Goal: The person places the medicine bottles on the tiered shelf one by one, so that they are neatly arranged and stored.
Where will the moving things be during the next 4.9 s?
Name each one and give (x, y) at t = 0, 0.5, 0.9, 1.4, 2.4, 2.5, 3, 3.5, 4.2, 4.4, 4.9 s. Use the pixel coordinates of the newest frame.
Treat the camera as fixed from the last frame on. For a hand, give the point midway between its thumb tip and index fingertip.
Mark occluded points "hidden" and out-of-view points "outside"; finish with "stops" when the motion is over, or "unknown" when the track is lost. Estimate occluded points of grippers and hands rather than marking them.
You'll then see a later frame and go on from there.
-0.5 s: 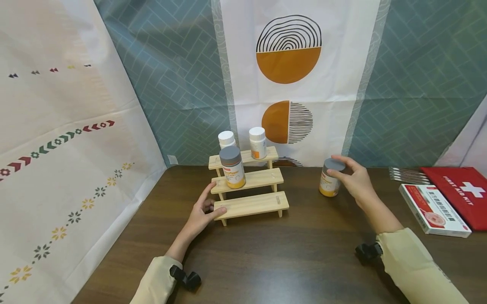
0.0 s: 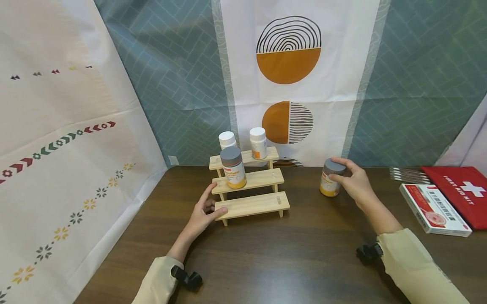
gray-capped medicine bottle with white and yellow label: (332, 177) (331, 178) (331, 177) (331, 177) (329, 176) (330, 175) (321, 166) (305, 158) (283, 156) (275, 156) (266, 163)
right hand: (329, 166) (329, 167) (328, 167) (328, 167) (328, 163) (327, 162) (320, 156) (304, 147) (283, 147) (274, 148) (263, 154)

